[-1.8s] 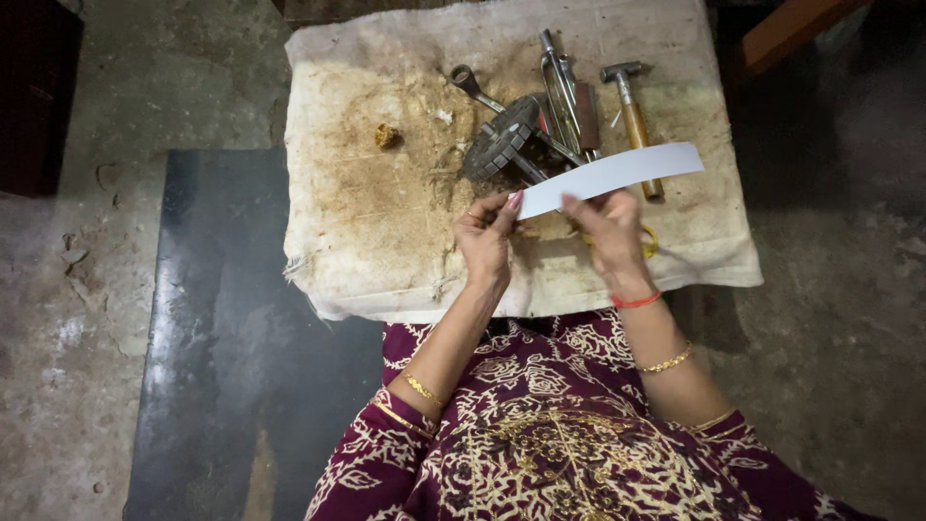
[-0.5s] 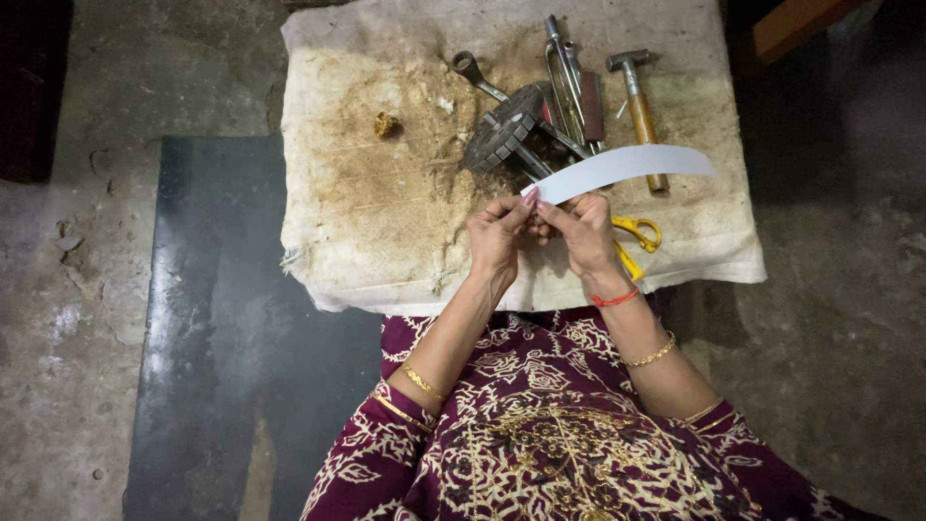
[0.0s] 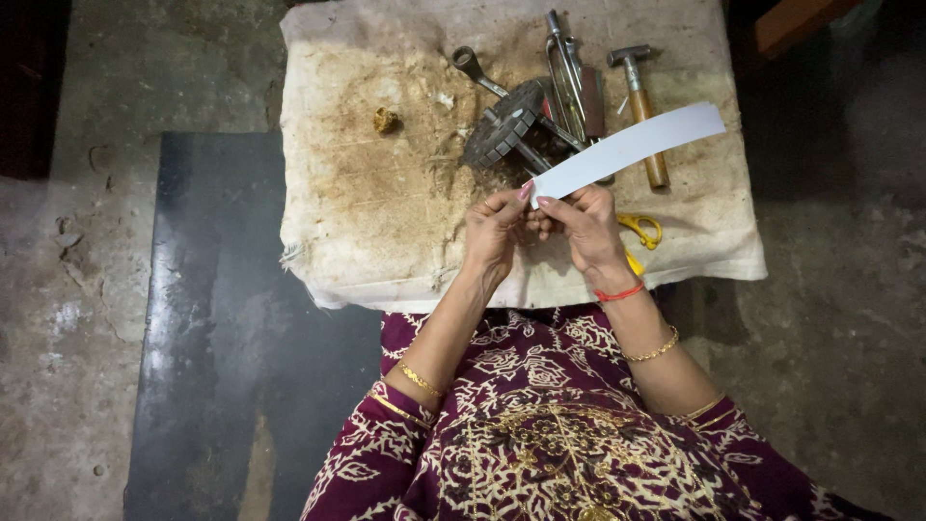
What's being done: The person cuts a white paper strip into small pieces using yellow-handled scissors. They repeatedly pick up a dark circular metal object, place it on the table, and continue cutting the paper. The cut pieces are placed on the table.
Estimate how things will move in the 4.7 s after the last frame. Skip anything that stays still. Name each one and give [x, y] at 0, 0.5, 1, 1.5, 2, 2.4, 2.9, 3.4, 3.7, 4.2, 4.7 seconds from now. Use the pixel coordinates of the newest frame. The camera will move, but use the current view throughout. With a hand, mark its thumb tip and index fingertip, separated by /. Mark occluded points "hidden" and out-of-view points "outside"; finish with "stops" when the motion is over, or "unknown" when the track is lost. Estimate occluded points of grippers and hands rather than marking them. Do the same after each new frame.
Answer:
long white paper strip: [627, 146] [622, 147] [621, 146] [610, 143] [605, 137] [597, 125] [598, 109] [581, 77] [614, 85] [629, 98] [633, 99]
yellow-handled scissors: [603, 219] [603, 219] [603, 219] [603, 219] [596, 224] [586, 227] [621, 269] [592, 260] [589, 250] [572, 225] [575, 224]
left hand: [523, 193]/[531, 196] [526, 195]/[530, 192] [528, 196]/[532, 196] [522, 192]/[522, 193] [515, 185]/[514, 187] [510, 176]/[509, 176] [513, 166]/[512, 169] [501, 150]/[501, 152] [520, 151]/[517, 156] [522, 160]/[522, 161] [524, 158]/[526, 159]
right hand: [543, 201]/[539, 195] [542, 203]/[539, 198] [543, 203]/[538, 198] [546, 210]/[543, 202] [616, 258]/[619, 222] [604, 255]/[614, 222] [640, 322]/[632, 276] [615, 297]/[594, 262] [608, 297]/[590, 259] [607, 263]/[574, 234] [607, 255]/[574, 233]

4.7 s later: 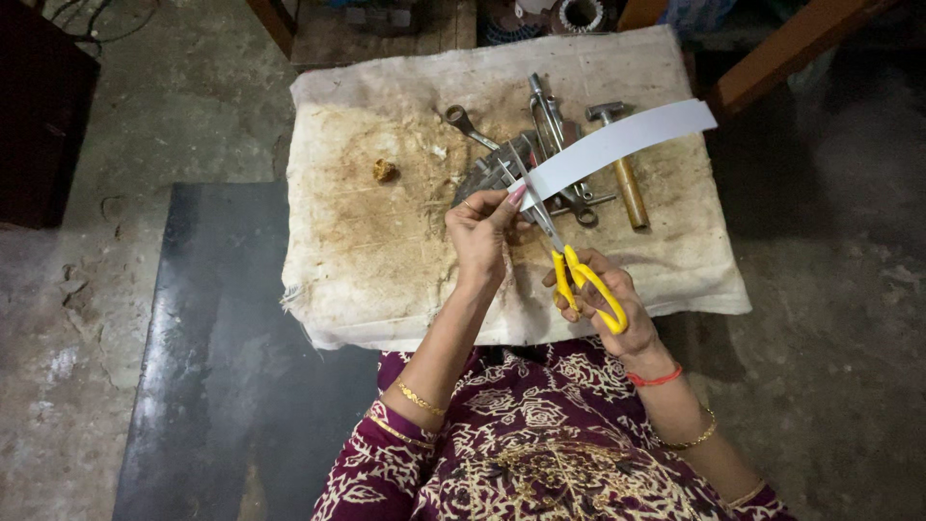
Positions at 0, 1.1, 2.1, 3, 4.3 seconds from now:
long white paper strip: [609, 143] [619, 146] [618, 196] [604, 202] [611, 217]
yellow-handled scissors: [560, 247] [573, 257] [581, 260] [570, 261] [608, 208]
left hand: [515, 196]/[516, 196] [524, 190]/[523, 202] [547, 215]/[548, 219] [539, 229]/[540, 231] [521, 240]/[512, 234]
right hand: [593, 280]/[562, 262] [583, 288]/[572, 276] [587, 285]/[581, 284] [571, 282]/[570, 282] [600, 236]/[625, 220]

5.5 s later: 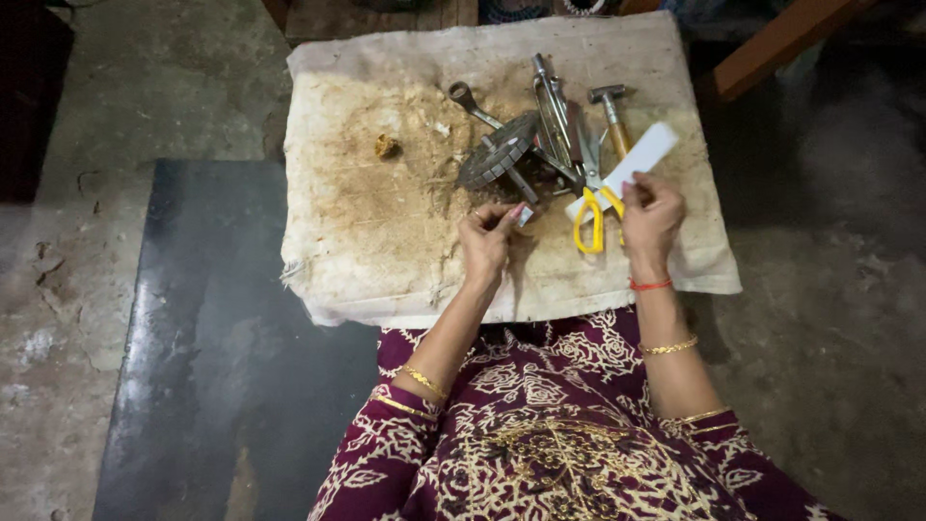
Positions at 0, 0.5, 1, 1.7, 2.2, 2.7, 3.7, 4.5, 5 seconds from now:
long white paper strip: [624, 171] [613, 172] [602, 170] [595, 181] [594, 178] [594, 179] [593, 183] [594, 175] [592, 171]
yellow-handled scissors: [593, 184] [593, 184] [593, 184] [593, 184] [593, 184] [593, 184] [593, 184] [606, 197] [626, 229]
right hand: [625, 185]/[634, 176] [606, 188]/[626, 182] [600, 186]/[638, 162] [597, 194]/[609, 186] [587, 199]/[600, 189] [552, 217]/[556, 206] [551, 220]/[554, 210] [608, 239]/[631, 209] [644, 275]/[649, 240]

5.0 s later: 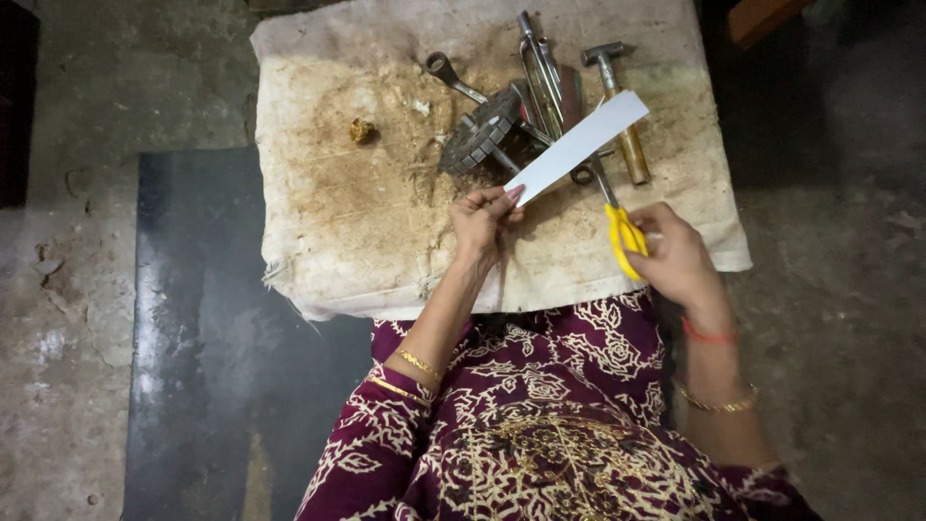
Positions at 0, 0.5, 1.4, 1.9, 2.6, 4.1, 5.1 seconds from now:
long white paper strip: [576, 146] [588, 126] [613, 135] [610, 135] [612, 140] [579, 171] [565, 186]
yellow-handled scissors: [613, 207] [611, 260] [581, 232] [581, 232] [579, 232] [567, 226] [565, 189]
left hand: [512, 192]/[512, 190] [513, 187]/[514, 181] [531, 187]/[531, 182] [528, 183]/[528, 181] [539, 195]/[536, 193] [532, 195]/[535, 196] [527, 204]/[522, 188]
right hand: [633, 255]/[638, 217] [649, 312]/[622, 267] [606, 277]/[585, 251] [604, 258]/[588, 253] [591, 255]/[586, 253] [582, 245]/[580, 249] [572, 213]/[591, 190]

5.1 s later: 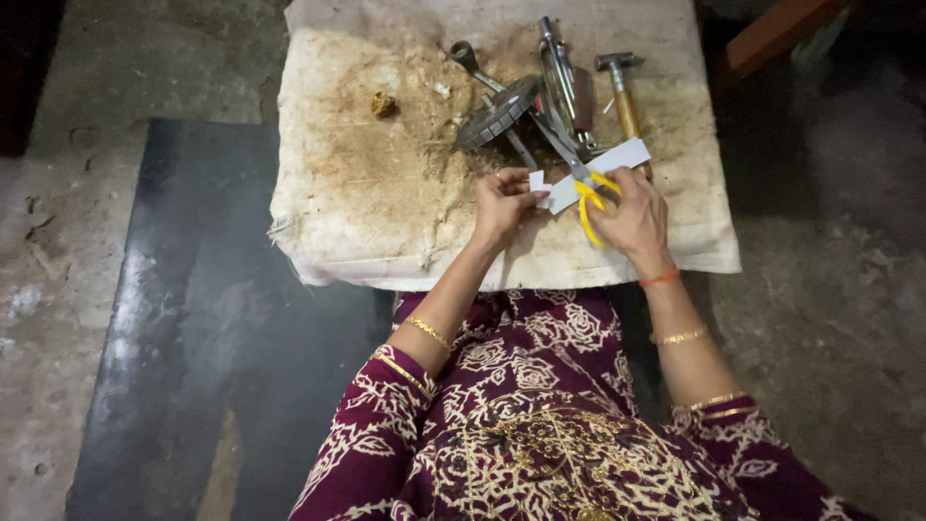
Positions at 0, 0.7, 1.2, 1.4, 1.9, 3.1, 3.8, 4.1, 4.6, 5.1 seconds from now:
yellow-handled scissors: [582, 175] [581, 165] [583, 163] [584, 170] [571, 199] stops
tiny white paper piece: [543, 198] [553, 182] [549, 193] [549, 193] [549, 193] [549, 193] [549, 193] [549, 193] hidden hidden
small white paper rectangle: [537, 179] [532, 176] [529, 170] [533, 170] [543, 160] stops
left hand: [542, 189]/[538, 173] [541, 186]/[540, 178] [528, 162]/[536, 170] [532, 159]/[540, 162] [535, 153]/[542, 152] [547, 154]/[551, 153] stops
right hand: [586, 199]/[606, 177] [587, 192]/[611, 164] [592, 190]/[612, 164] [590, 195]/[608, 171] [568, 227]/[586, 208] [554, 233]/[583, 209] [565, 233]/[578, 210] stops

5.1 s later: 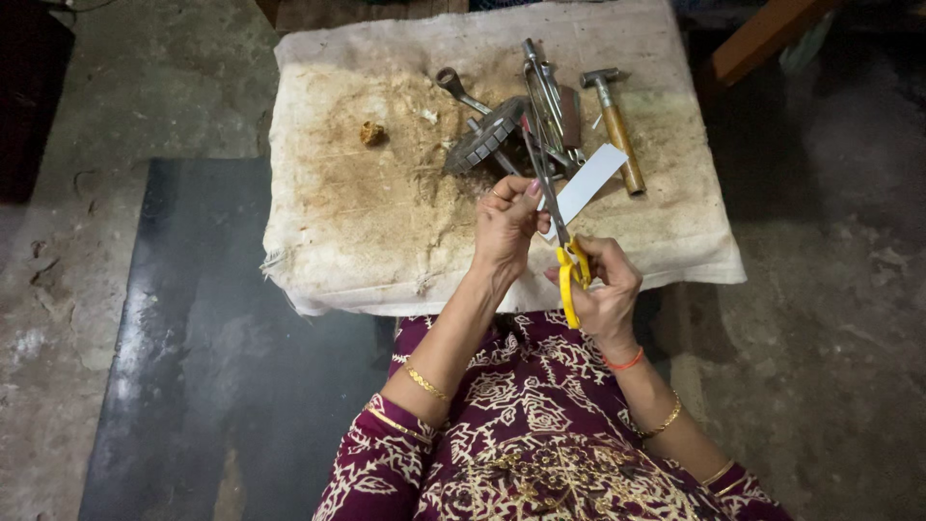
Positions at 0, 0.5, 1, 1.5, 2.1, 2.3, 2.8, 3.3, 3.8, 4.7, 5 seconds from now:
yellow-handled scissors: [564, 239] [568, 240] [595, 212] [586, 189] [583, 188] [577, 198] [590, 213] [568, 245] [568, 246] stops
left hand: [537, 186]/[539, 188] [542, 186]/[543, 188] [537, 203]/[542, 209] [518, 198]/[529, 197] [526, 198]/[529, 194] [525, 196]/[529, 190] [529, 191]/[525, 175] [523, 188]/[523, 176] [529, 193]/[529, 180] stops
right hand: [558, 265]/[573, 243] [552, 267]/[576, 253] [574, 239]/[599, 222] [582, 218]/[608, 188] [591, 225]/[608, 185] [594, 220]/[602, 197] [586, 244]/[597, 220] [562, 277]/[584, 253] [557, 283]/[580, 250] [562, 283]/[573, 262] [562, 278]/[575, 261]

